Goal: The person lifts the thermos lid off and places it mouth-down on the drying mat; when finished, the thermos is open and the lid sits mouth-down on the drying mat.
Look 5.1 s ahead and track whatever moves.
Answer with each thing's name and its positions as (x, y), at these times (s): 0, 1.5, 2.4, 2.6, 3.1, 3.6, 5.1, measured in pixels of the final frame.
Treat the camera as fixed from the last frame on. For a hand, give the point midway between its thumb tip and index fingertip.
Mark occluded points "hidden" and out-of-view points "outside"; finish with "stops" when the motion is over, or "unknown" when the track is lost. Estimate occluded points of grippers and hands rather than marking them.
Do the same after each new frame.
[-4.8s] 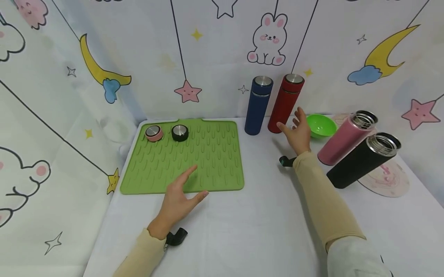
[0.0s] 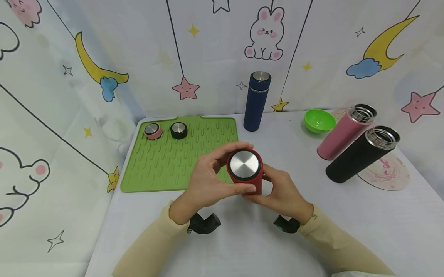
red thermos body: (251, 185) hidden hidden hidden (251, 209) hidden (258, 179)
red thermos lid: (245, 166) (251, 197) (253, 188) (252, 202) (251, 207) (251, 186) (235, 170)
left hand: (254, 169) (257, 200) (260, 191) (258, 205) (258, 210) (258, 189) (242, 172)
right hand: (247, 184) (247, 203) (249, 200) (247, 207) (246, 208) (248, 196) (255, 185)

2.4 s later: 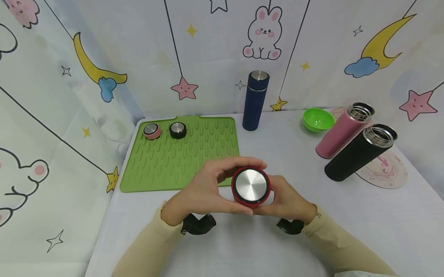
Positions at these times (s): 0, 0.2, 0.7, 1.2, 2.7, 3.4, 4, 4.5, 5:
red thermos body: hidden hidden (250, 207) hidden (257, 178) (276, 156) (290, 143) (299, 136) (304, 132)
red thermos lid: (251, 186) (250, 200) (249, 205) (249, 185) (233, 169) (200, 171) (169, 166) (155, 164) (147, 160)
left hand: (259, 190) (257, 203) (256, 209) (256, 188) (240, 171) (204, 171) (172, 165) (157, 162) (148, 159)
right hand: (248, 199) (246, 206) (245, 207) (247, 195) (254, 184) (275, 159) (288, 144) (297, 137) (303, 132)

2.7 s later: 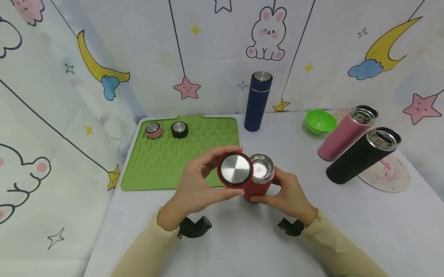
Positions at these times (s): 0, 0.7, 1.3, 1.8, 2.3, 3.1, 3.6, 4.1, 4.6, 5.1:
red thermos body: (259, 179) (277, 158) (292, 145) (301, 138) (306, 133) (310, 131) stops
red thermos lid: (235, 170) (201, 171) (170, 166) (156, 163) (148, 159) (145, 156) stops
left hand: (242, 172) (206, 171) (173, 165) (159, 162) (150, 158) (145, 155) (144, 153) (144, 154) (139, 155) (160, 162)
right hand: (255, 185) (276, 161) (290, 146) (300, 138) (305, 134) (308, 132) (310, 130) (310, 134) (312, 144) (294, 152)

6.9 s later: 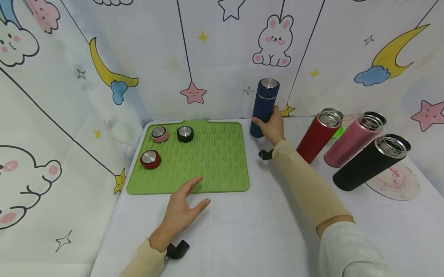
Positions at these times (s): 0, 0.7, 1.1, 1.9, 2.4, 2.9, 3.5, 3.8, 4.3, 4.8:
blue thermos body: (263, 113) (269, 133) (263, 162) (251, 216) (256, 213) (260, 192) (261, 196) (262, 199) (263, 203) hidden
blue thermos lid: (268, 87) (277, 108) (271, 138) (250, 196) (253, 193) (255, 173) (258, 205) (256, 211) (258, 186) (257, 211)
left hand: (207, 190) (218, 184) (237, 172) (256, 199) (258, 197) (261, 176) (264, 210) (263, 217) (263, 190) (261, 215)
right hand: (264, 111) (268, 132) (262, 161) (246, 211) (249, 206) (253, 187) (252, 215) (253, 218) (255, 196) (252, 214)

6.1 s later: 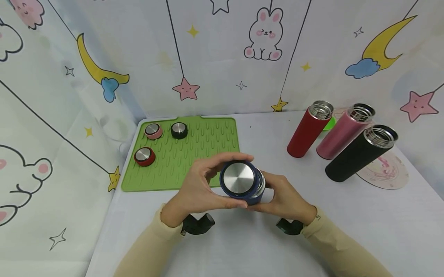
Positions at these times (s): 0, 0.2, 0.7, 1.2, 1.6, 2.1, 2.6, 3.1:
blue thermos body: (257, 190) (258, 181) (276, 171) (288, 165) (298, 161) (309, 157) (315, 155) (320, 153)
blue thermos lid: (239, 178) (233, 176) (218, 164) (197, 156) (186, 155) (183, 153) (178, 153) (177, 153)
left hand: (248, 183) (243, 180) (225, 165) (202, 154) (191, 153) (185, 150) (181, 150) (180, 149)
right hand: (248, 194) (253, 189) (274, 176) (286, 170) (296, 166) (306, 162) (314, 156) (318, 154)

